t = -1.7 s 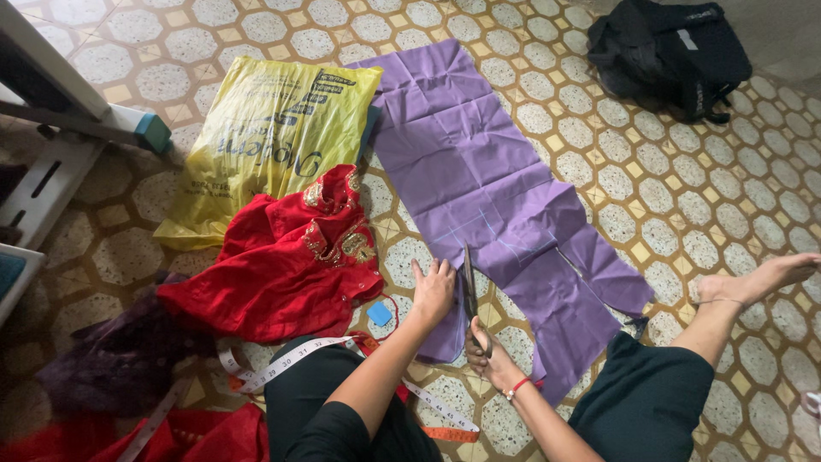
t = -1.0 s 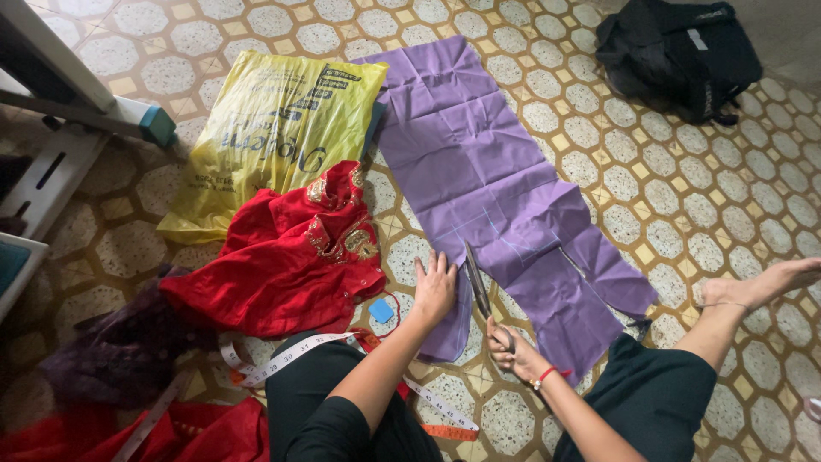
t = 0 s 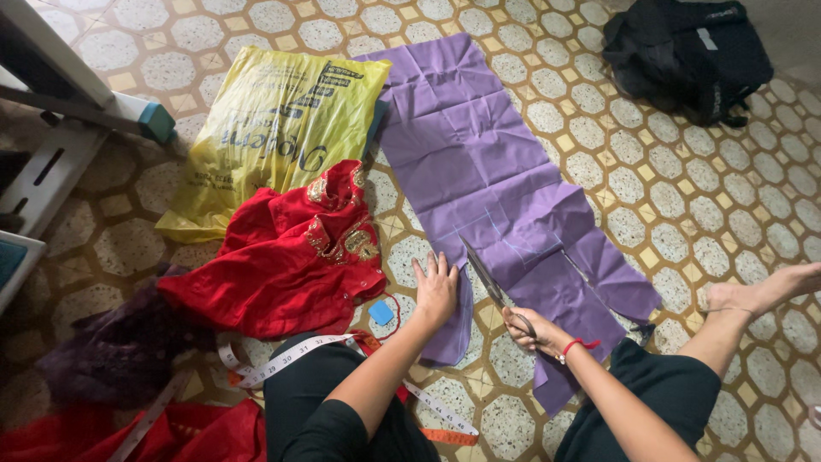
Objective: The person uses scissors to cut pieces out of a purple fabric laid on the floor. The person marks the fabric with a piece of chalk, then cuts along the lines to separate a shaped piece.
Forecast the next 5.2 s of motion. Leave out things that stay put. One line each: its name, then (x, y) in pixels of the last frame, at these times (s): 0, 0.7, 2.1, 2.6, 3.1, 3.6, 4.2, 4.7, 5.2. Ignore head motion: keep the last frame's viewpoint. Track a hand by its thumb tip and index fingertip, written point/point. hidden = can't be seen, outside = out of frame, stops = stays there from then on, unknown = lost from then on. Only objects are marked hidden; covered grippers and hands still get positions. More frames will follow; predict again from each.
large metal scissors: (494, 290) (490, 285) (468, 357) (532, 388) (608, 368) (629, 355) (630, 353) (599, 361) (600, 352)
large purple fabric: (498, 201) (496, 200) (499, 217) (511, 212) (509, 229) (504, 217) (465, 226) (531, 226) (604, 257)
small purple fabric scrap: (450, 339) (451, 342) (585, 203) stops
left hand: (448, 288)/(452, 263) (449, 289)/(453, 264) (451, 254)/(455, 235) (513, 287)/(513, 262) (498, 290)/(486, 271) (529, 266)/(510, 235) (469, 163)/(457, 157) (565, 219)/(560, 186) (496, 292)/(480, 260)
right hand: (507, 308)/(512, 326) (500, 308)/(504, 320) (492, 381)/(473, 408) (552, 424)/(525, 441) (619, 399)/(588, 404) (635, 381)/(604, 386) (640, 387)/(605, 395) outside (599, 386)/(581, 398)

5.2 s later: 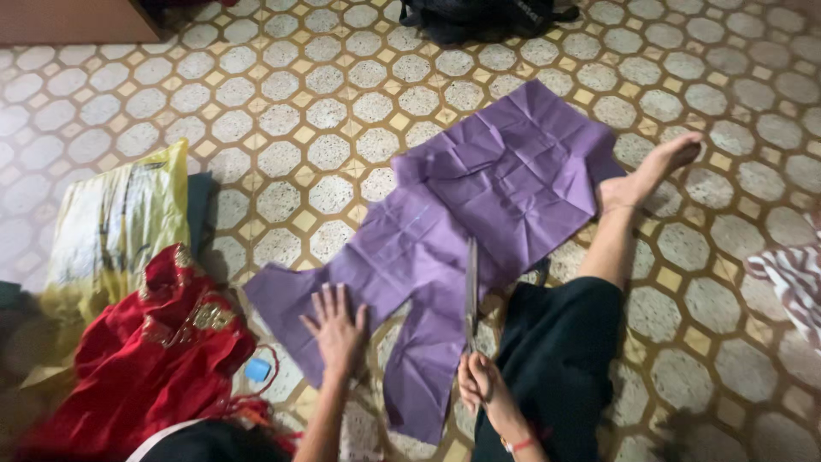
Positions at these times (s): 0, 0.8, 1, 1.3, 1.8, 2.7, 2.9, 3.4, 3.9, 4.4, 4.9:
large metal scissors: (471, 321) (394, 392) (396, 388) (397, 376) (415, 350) stops
large purple fabric: (455, 225) (412, 251) (410, 257) stops
left hand: (363, 303)/(338, 281) (346, 315)/(327, 288) (348, 316)/(330, 288) (354, 304)/(338, 279) stops
right hand: (475, 356)/(468, 374) (411, 395)/(407, 436) (415, 385)/(407, 424) (410, 385)/(411, 417) (431, 365)/(438, 386) (423, 364)/(435, 382) (425, 363)/(436, 381) (431, 368)/(434, 387) (431, 371)/(446, 391) (423, 374)/(439, 390) (420, 370)/(436, 384)

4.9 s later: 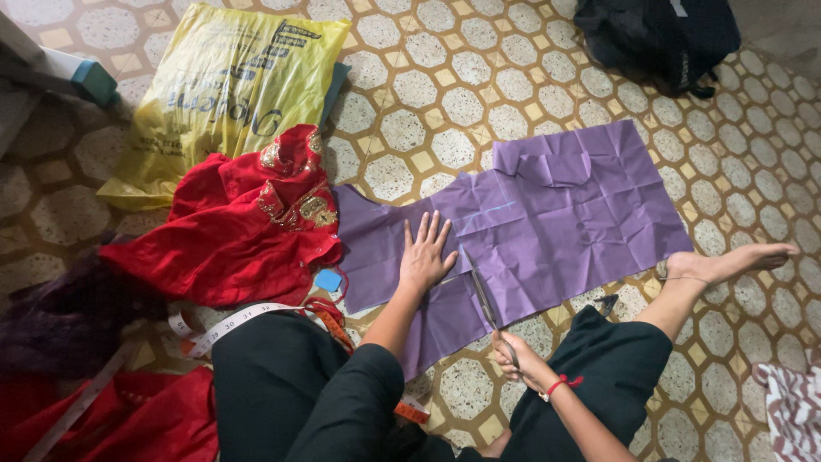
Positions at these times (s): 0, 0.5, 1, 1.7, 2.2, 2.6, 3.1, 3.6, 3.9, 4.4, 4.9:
large metal scissors: (490, 314) (479, 302) (476, 304) (466, 293) (459, 288) (452, 283) (446, 276) (446, 274) (448, 258) (451, 242) (453, 233)
large purple fabric: (529, 229) (528, 227) (532, 228) (533, 225) (532, 227) (534, 226) (534, 224) (539, 223) (543, 222) (554, 219) (557, 218)
right hand: (495, 333)/(502, 350) (484, 324)/(488, 344) (480, 323)/(478, 337) (466, 308)/(457, 328) (458, 300)/(445, 320) (448, 291)/(440, 313) (444, 278)/(431, 297) (443, 269)/(428, 283) (438, 264)/(423, 276) (437, 252)/(420, 262) (439, 239)/(420, 255)

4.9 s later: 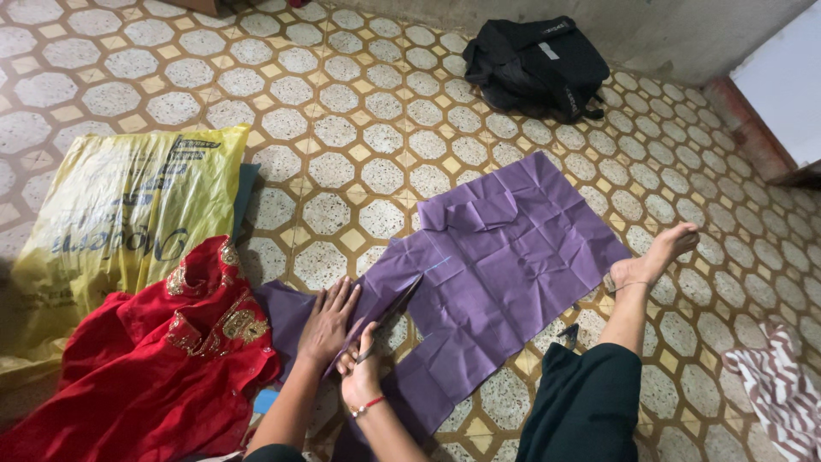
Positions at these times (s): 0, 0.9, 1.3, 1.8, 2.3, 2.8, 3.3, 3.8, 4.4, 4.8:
large metal scissors: (389, 314) (390, 298) (393, 296) (397, 292) (398, 290) (399, 289) (399, 290) (399, 289) (416, 298) (456, 313)
left hand: (360, 322)/(356, 285) (336, 297)/(334, 271) (333, 297)/(333, 273) (335, 299)/(335, 273) (337, 299)/(337, 274) (338, 299)/(338, 273) (339, 299)/(339, 273) (339, 299)/(340, 274) (349, 307)/(342, 275) (349, 319)/(343, 284)
right hand: (375, 326)/(360, 347) (380, 308)/(361, 317) (378, 301)/(358, 323) (384, 298)/(365, 308) (385, 294)/(368, 305) (388, 290)/(370, 300) (387, 290)/(369, 301) (388, 289)/(370, 299) (422, 305)/(403, 324) (474, 315)/(466, 340)

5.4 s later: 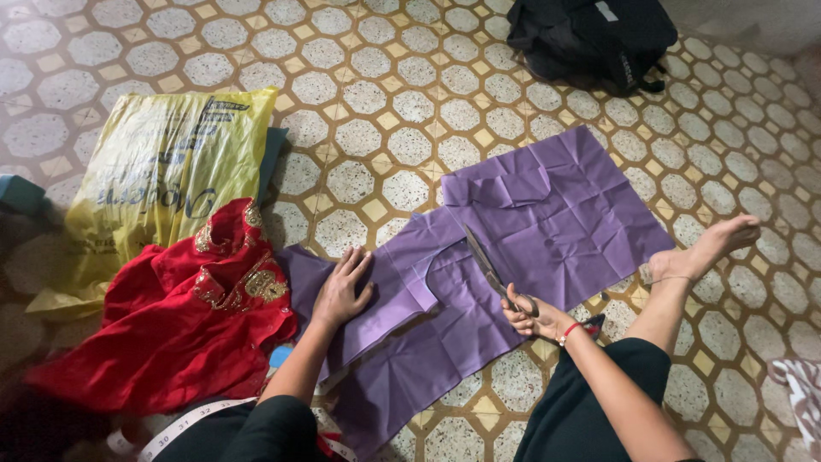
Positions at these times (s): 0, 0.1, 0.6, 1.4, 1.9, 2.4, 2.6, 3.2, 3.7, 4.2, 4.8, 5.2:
large metal scissors: (495, 280) (495, 280) (495, 276) (493, 263) (491, 261) (487, 253) (487, 253) (486, 248) (486, 248) (489, 250) (485, 246) (483, 244)
right hand: (512, 285)/(509, 309) (512, 286)/(509, 308) (509, 288)/(513, 306) (506, 271)/(507, 292) (504, 272)/(509, 291) (500, 264)/(504, 283) (500, 265)/(505, 282) (498, 260)/(503, 277) (496, 262)/(504, 278) (502, 263)/(507, 280) (498, 257)/(501, 274) (495, 256)/(501, 273)

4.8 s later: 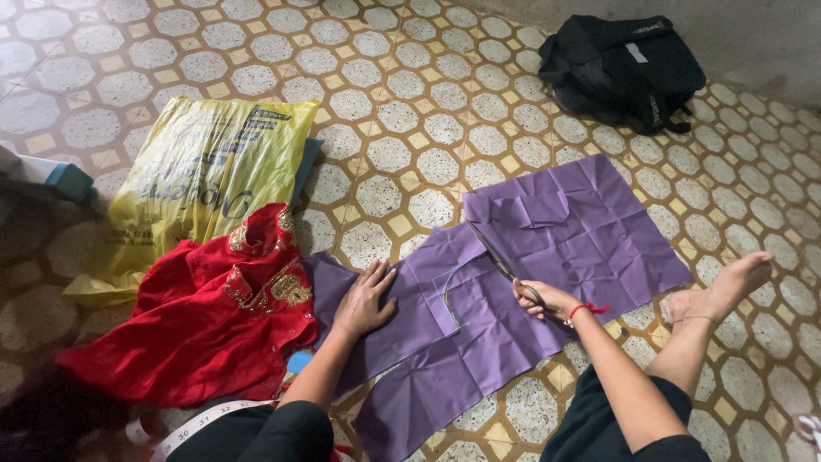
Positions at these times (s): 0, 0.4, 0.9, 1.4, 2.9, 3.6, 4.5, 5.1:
large metal scissors: (504, 268) (503, 266) (503, 265) (501, 264) (525, 384) (546, 389) (517, 379) (511, 375)
large purple fabric: (532, 262) (532, 261) (532, 261) (530, 259) (550, 288) (552, 293) (567, 300) (547, 287)
shaped purple fabric piece: hidden hidden hidden hidden (382, 314) (383, 308) (389, 305) (378, 295)
left hand: (394, 302)/(393, 268) (394, 301)/(392, 269) (393, 302)/(392, 269) (393, 300)/(391, 267) (358, 369)/(361, 335) (459, 392)/(457, 366) (364, 358)/(356, 330) (361, 341)/(360, 335)
right hand: (517, 279)/(519, 297) (515, 279)/(518, 296) (511, 280)/(521, 295) (509, 281)/(519, 296) (515, 401)/(514, 420) (536, 408)/(531, 429) (493, 397)/(510, 413) (470, 383)/(478, 379)

